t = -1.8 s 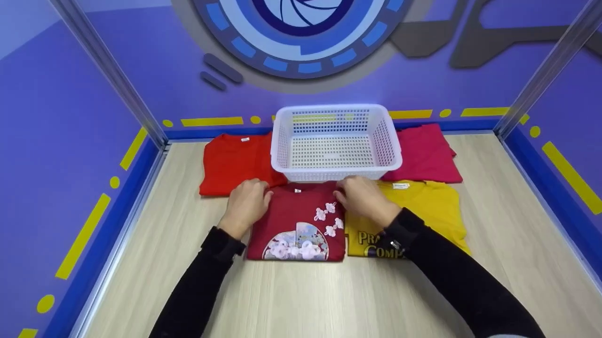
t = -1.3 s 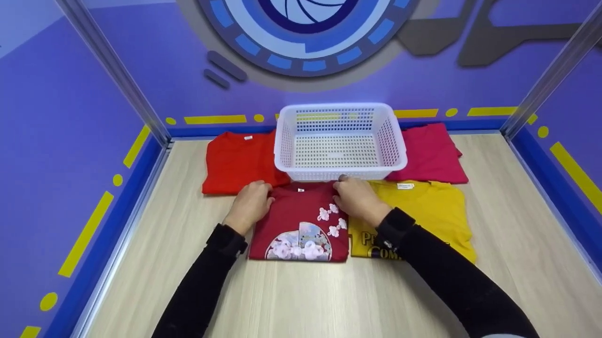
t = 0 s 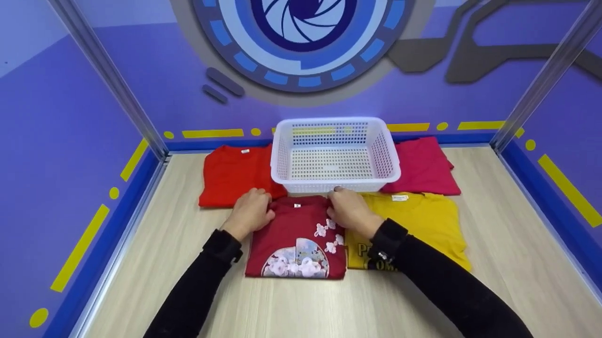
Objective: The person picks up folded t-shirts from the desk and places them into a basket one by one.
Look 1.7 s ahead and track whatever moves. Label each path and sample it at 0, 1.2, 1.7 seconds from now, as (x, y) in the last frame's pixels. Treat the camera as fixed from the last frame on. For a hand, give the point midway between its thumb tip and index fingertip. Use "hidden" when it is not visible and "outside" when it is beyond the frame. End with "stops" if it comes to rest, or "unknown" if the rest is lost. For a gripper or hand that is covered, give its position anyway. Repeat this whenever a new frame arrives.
dark red t-shirt with floral print: (297, 236) (311, 199) (327, 178)
left hand: (273, 212) (277, 184) (289, 159)
right hand: (332, 207) (353, 179) (377, 152)

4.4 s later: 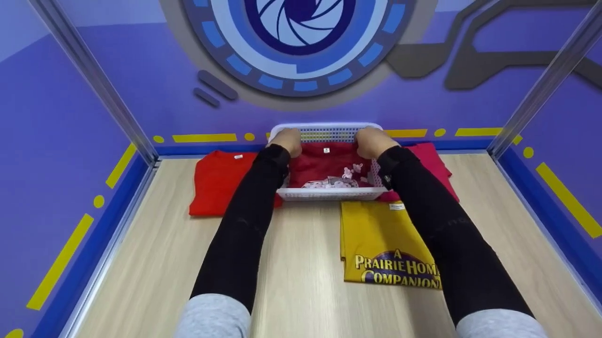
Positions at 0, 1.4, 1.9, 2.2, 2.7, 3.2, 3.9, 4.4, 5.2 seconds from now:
yellow t-shirt with lettering: (397, 242) (397, 242) (397, 242) (397, 242) (404, 243) (401, 243) (361, 247) (336, 247) (334, 247)
left hand: (299, 152) (299, 149) (322, 146) (348, 181) (374, 234) (369, 239) (332, 247) (310, 245) (290, 218)
right hand: (365, 151) (367, 149) (364, 145) (391, 175) (436, 231) (430, 236) (394, 242) (372, 243) (375, 214)

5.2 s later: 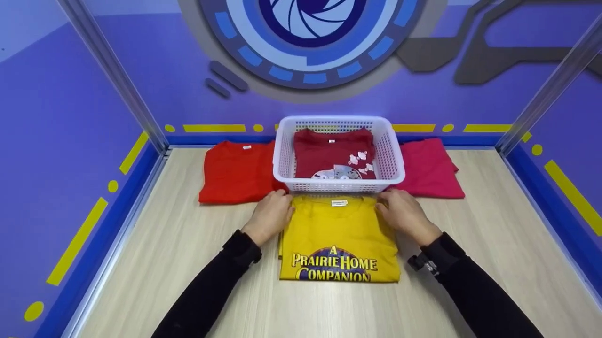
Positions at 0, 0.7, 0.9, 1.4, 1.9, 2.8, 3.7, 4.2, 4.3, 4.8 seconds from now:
yellow t-shirt with lettering: (339, 238) (339, 238) (339, 238) (340, 233) (345, 223) (346, 178) (342, 162) stops
left hand: (296, 209) (298, 212) (301, 212) (304, 203) (300, 195) (297, 156) (300, 135) (300, 143) (300, 145) (298, 148)
right hand: (380, 206) (376, 207) (376, 207) (383, 201) (397, 192) (402, 147) (385, 129) (377, 140) (376, 143) (375, 146)

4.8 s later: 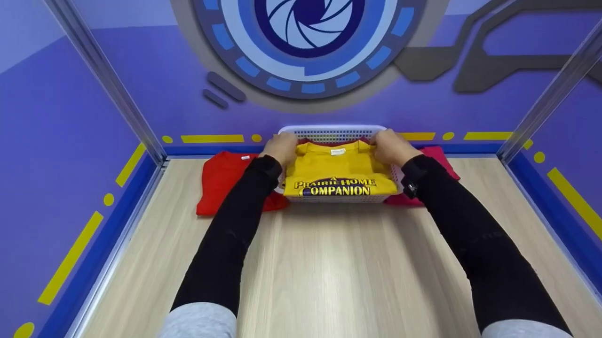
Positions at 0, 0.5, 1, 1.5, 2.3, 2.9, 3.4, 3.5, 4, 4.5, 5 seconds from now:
plain bright red t-shirt: (235, 182) (235, 182) (235, 182) (235, 182) (235, 182) (235, 182) (235, 182) (235, 182) (242, 183) (243, 185) (241, 197)
left hand: (297, 158) (302, 154) (300, 149) (299, 149) (312, 193) (315, 184) (280, 179) (273, 180) (250, 186) (251, 192) (249, 205)
right hand: (375, 155) (376, 150) (375, 145) (375, 144) (377, 194) (371, 187) (374, 203) (375, 211) (376, 229) (349, 242) (288, 231)

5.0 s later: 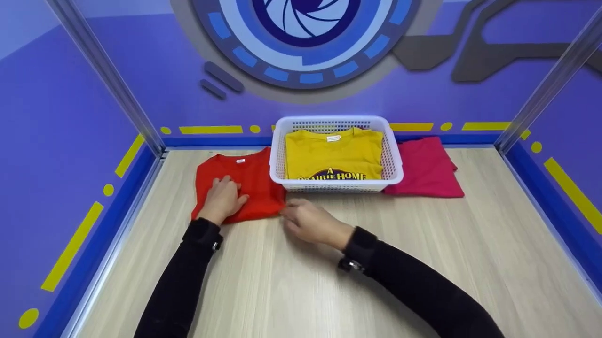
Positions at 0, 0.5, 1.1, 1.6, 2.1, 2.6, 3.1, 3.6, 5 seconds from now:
plain bright red t-shirt: (240, 187) (237, 204) (243, 213) (254, 233) (277, 240) (309, 241) (332, 239) (338, 239) (338, 239)
left hand: (248, 196) (245, 215) (233, 214) (245, 233) (266, 239) (296, 241) (319, 240) (315, 226) (300, 209)
right hand: (287, 220) (261, 207) (265, 223) (277, 241) (302, 245) (332, 244) (358, 242) (369, 225) (374, 206)

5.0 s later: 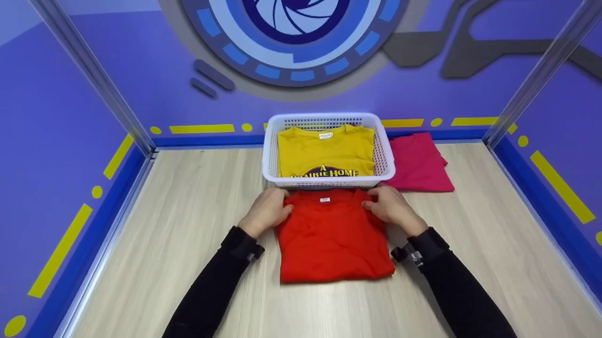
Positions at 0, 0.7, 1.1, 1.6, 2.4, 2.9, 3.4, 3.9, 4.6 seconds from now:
plain bright red t-shirt: (332, 236) (333, 234) (333, 228) (334, 215) (330, 195) (332, 170) (332, 161) (330, 156) (331, 156)
left hand: (294, 206) (295, 204) (296, 195) (293, 186) (287, 175) (293, 146) (295, 128) (294, 123) (295, 130)
right hand: (367, 202) (368, 199) (373, 195) (379, 184) (382, 173) (385, 148) (377, 134) (371, 124) (365, 132)

